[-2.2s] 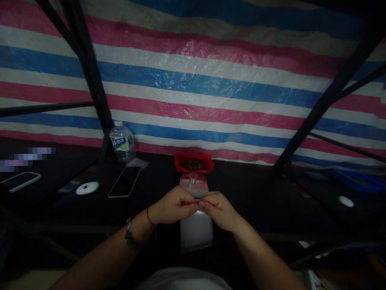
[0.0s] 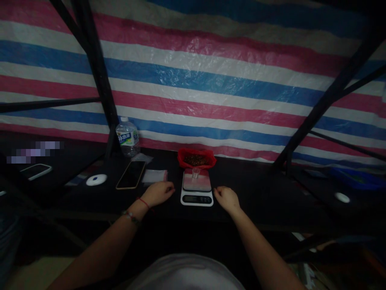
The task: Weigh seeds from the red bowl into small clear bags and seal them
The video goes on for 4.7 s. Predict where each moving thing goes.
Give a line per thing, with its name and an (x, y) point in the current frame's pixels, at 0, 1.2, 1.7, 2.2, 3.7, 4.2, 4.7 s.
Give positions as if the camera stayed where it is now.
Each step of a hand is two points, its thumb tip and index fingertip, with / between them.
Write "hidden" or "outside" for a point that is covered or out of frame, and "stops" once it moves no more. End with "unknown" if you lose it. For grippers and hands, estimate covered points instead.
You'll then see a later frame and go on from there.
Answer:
white digital kitchen scale: (197, 188) (197, 188) (197, 188) (196, 198) stops
left hand: (174, 190)/(172, 192) (173, 184)/(168, 171) (189, 168)/(190, 169) unknown
right hand: (215, 190)/(217, 197) (214, 191)/(217, 197) (209, 175)/(206, 171) (211, 177)/(206, 171) (198, 168)/(195, 162) (203, 162)/(199, 159) unknown

